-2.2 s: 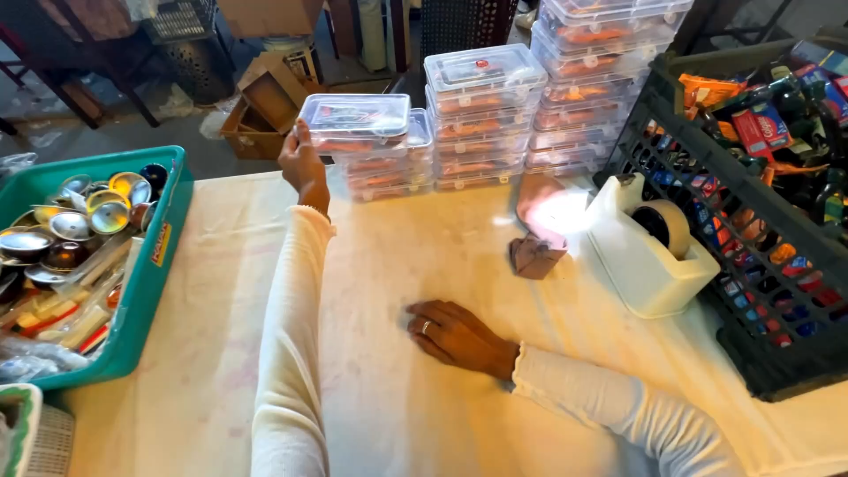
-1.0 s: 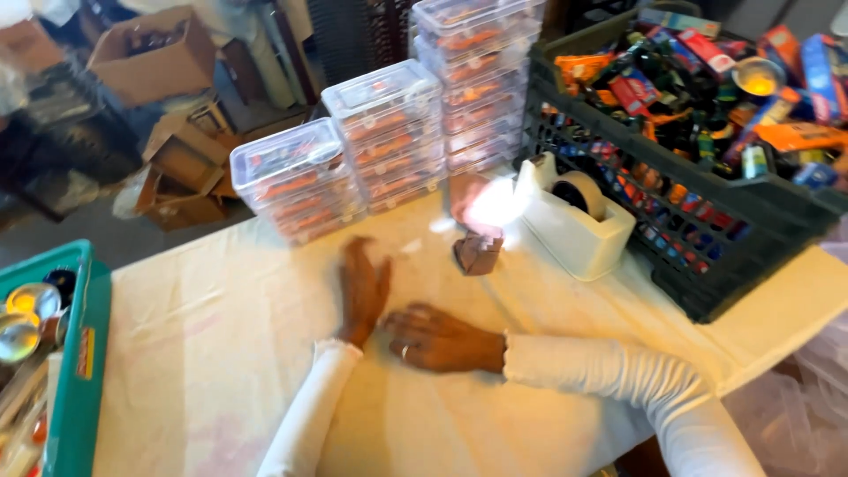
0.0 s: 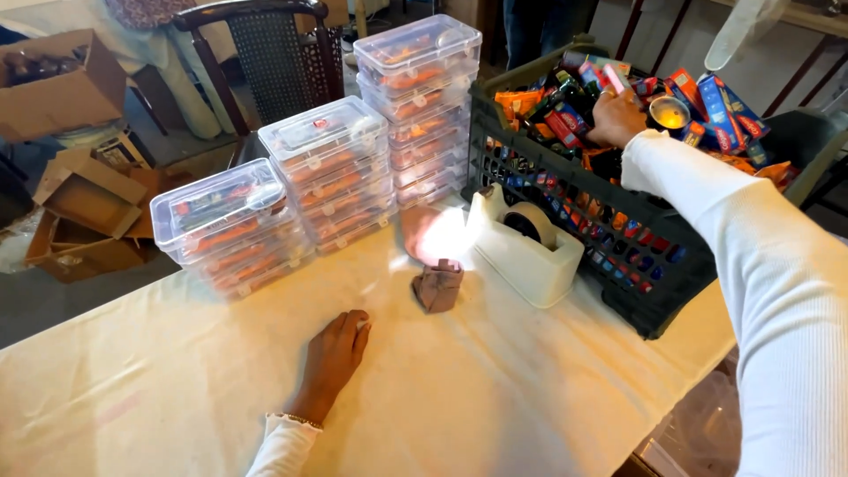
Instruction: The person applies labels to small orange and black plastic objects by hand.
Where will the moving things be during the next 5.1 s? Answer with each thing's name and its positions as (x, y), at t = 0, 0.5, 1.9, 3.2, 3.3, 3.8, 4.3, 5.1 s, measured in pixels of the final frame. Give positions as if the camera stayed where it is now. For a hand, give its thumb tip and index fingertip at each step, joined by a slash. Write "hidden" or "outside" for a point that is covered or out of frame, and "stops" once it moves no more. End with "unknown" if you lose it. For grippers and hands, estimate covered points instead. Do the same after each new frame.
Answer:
pinkish-brown cloth: (435, 269) (435, 269) (435, 269) (424, 240) (427, 237) (413, 275) (365, 379) (333, 415)
small orange tube: hidden hidden hidden (344, 392) (342, 391) (341, 446) outside outside
small blue toothpaste box: hidden hidden (541, 132) (366, 332) stops
small dark green bottle: hidden hidden (518, 96) (394, 292) stops
left hand: (367, 325)/(364, 318) (366, 326)/(363, 317) (364, 318)/(361, 315) (341, 351)/(324, 337) (342, 353)/(326, 341) (344, 375)/(316, 348) (345, 395)/(337, 391) (378, 407)/(371, 389)
right hand: (588, 136)/(611, 93) (553, 114)/(565, 103) (514, 111)/(524, 97) (416, 280)/(425, 258) (423, 276)/(437, 256) (415, 306)/(418, 299) (382, 385)/(370, 393) (382, 404)/(367, 369)

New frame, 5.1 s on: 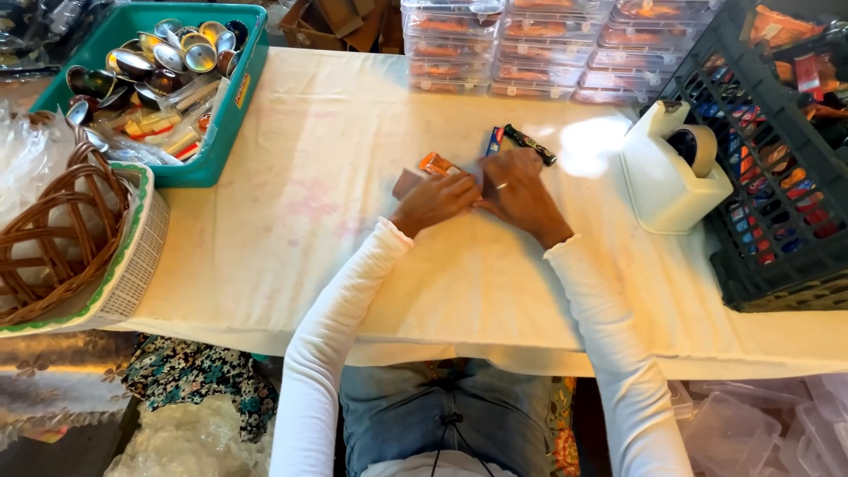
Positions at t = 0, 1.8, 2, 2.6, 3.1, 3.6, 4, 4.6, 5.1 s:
pinkish-brown cloth: (444, 183) (468, 189) (443, 191) (486, 166) (503, 162) (471, 177) (478, 190) (488, 208) (500, 167)
small orange tube: (439, 166) (439, 166) (439, 166) (439, 166) (439, 166) (439, 166) (439, 166) (439, 166) (454, 179)
left hand: (474, 202)/(476, 185) (736, 391)/(750, 174) (591, 246)/(601, 143) (457, 165)/(452, 155) (435, 146)/(434, 130) (417, 142)/(413, 135) (482, 173)/(485, 153) (487, 201)/(489, 188) (458, 169)/(452, 150)
right hand: (479, 198)/(485, 162) (485, 198)/(487, 191) (492, 194)/(488, 187) (505, 170)/(516, 170) (544, 149)/(560, 160) (525, 167)/(533, 166) (484, 178)/(491, 155) (505, 163)/(517, 142) (503, 167)/(511, 150)

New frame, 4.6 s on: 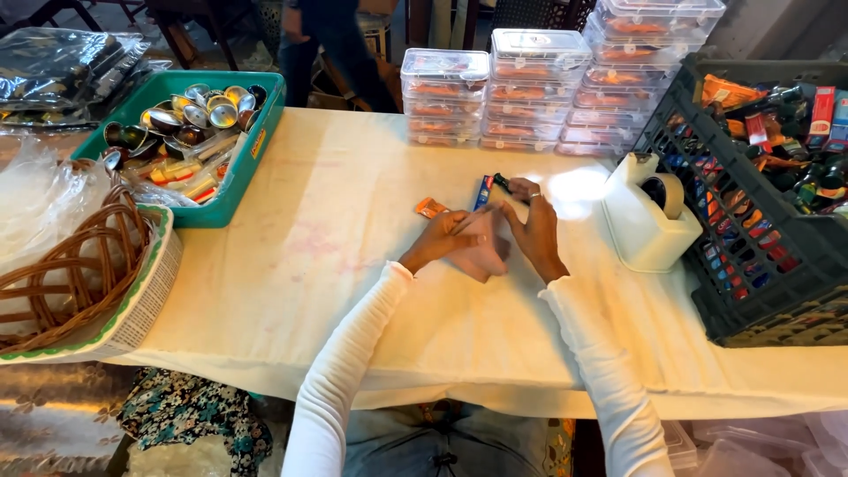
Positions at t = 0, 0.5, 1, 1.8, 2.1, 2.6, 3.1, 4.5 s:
pinkish-brown cloth: (482, 246) (494, 209) (524, 201) (453, 214) (446, 217) (473, 208) (461, 205) (493, 197)
small orange tube: (432, 209) (449, 217) (454, 215) (454, 253) (452, 249) (478, 232) (461, 218) (470, 235)
left hand: (482, 241)/(484, 228) (455, 211)/(449, 193) (445, 225)/(440, 204) (430, 201)/(471, 206) (416, 202)/(445, 223) (454, 205)/(477, 219) (444, 200)/(481, 209) (450, 206)/(480, 214)
right hand: (499, 206)/(509, 187) (497, 210)/(504, 194) (536, 197)/(547, 184) (460, 246)/(446, 213) (445, 255)/(439, 214) (482, 238)/(472, 210) (452, 253)/(463, 216) (488, 221)/(485, 205)

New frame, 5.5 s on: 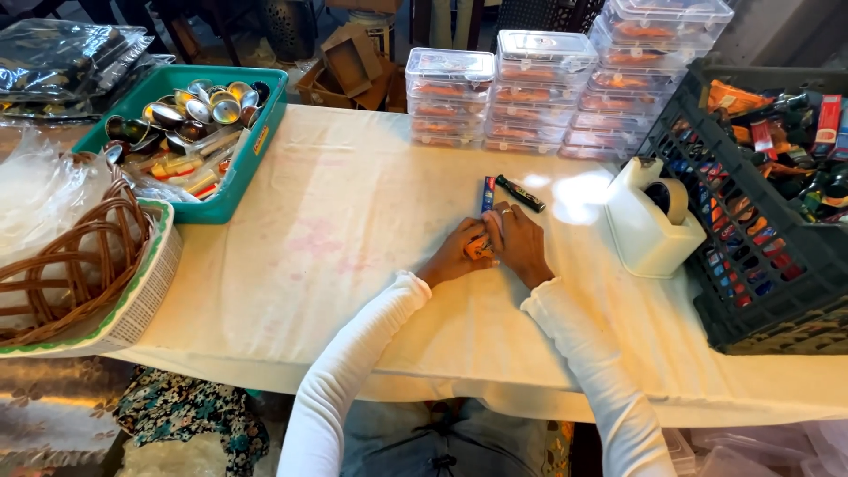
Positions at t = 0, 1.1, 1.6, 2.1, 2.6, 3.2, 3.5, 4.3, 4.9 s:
pinkish-brown cloth: (494, 223) (460, 206) (456, 214) (452, 214) (454, 215) (472, 207) (456, 231) (489, 218) (510, 210)
small orange tube: (478, 246) (466, 241) (472, 206) (470, 208) (454, 254) (461, 245) (457, 247) (447, 253) (499, 206)
left hand: (496, 263)/(493, 233) (446, 215)/(471, 221) (439, 207)/(471, 213) (433, 207)/(467, 208) (435, 208)/(472, 211) (447, 212)/(473, 220) (430, 207)/(469, 219) (434, 193)/(466, 204) (473, 204)/(476, 191)
right hand: (485, 217)/(493, 209) (463, 226)/(461, 195) (462, 240)/(459, 214) (461, 237)/(457, 220) (463, 233)/(460, 217) (487, 236)/(482, 204) (452, 260)/(450, 224) unknown

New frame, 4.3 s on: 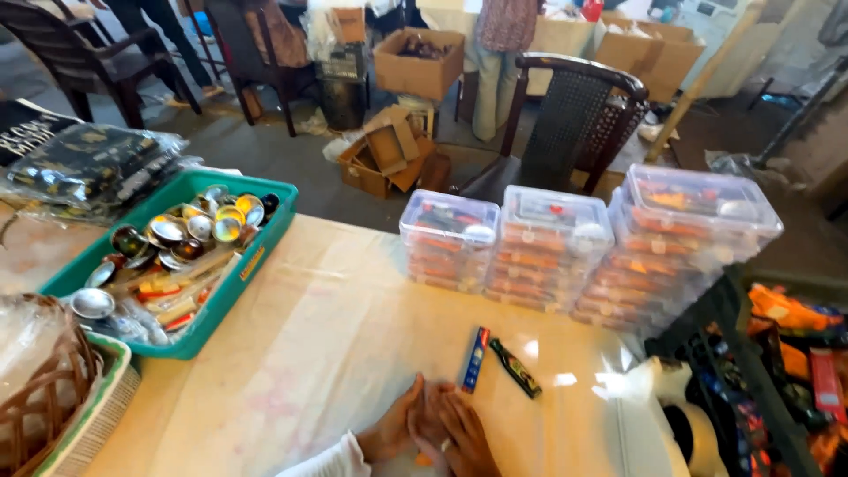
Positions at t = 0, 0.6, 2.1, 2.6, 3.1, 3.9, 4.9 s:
pinkish-brown cloth: (473, 427) (502, 408) (452, 407) (449, 399) (423, 420) (417, 441) (393, 445)
small orange tube: (425, 458) (487, 409) (458, 420) (444, 412) hidden hidden (428, 377)
left hand: (418, 379)/(453, 392) (455, 414)/(461, 391) (449, 416)/(449, 394) (451, 421)/(452, 411) (428, 397)/(432, 388) (425, 398)/(429, 396) (425, 391)/(444, 386)

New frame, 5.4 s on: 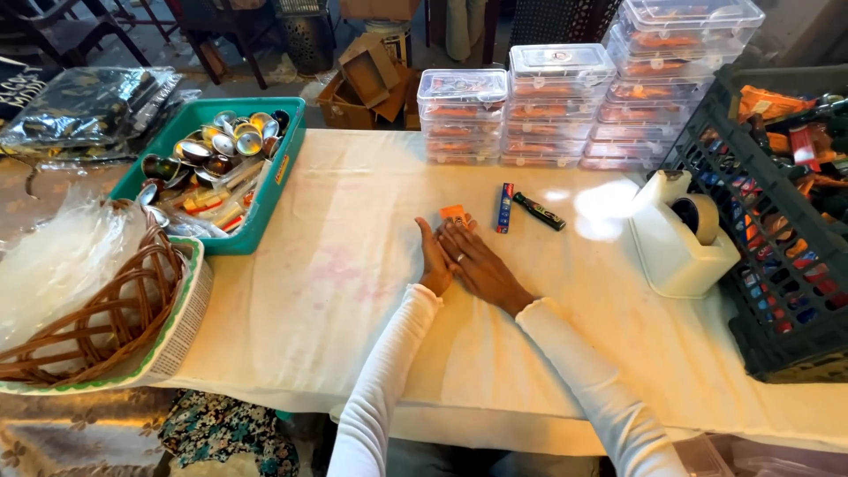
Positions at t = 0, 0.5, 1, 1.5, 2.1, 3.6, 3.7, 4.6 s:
pinkish-brown cloth: (452, 238) (455, 233) (472, 222) (465, 224) (451, 235) (463, 244) (458, 252) (511, 212)
small orange tube: (454, 217) (464, 210) (461, 241) (466, 254) hidden hidden hidden (478, 247)
left hand: (419, 216)/(463, 210) (430, 218)/(464, 211) (439, 222)/(471, 227) (438, 221)/(475, 224) (425, 214)/(455, 218) unknown
right hand: (450, 262)/(443, 233) (456, 258)/(454, 222) (472, 243)/(479, 209) (471, 246)/(464, 218) (447, 268)/(440, 236) (458, 265)/(466, 228) (448, 283)/(457, 232) (508, 222)/(513, 202)

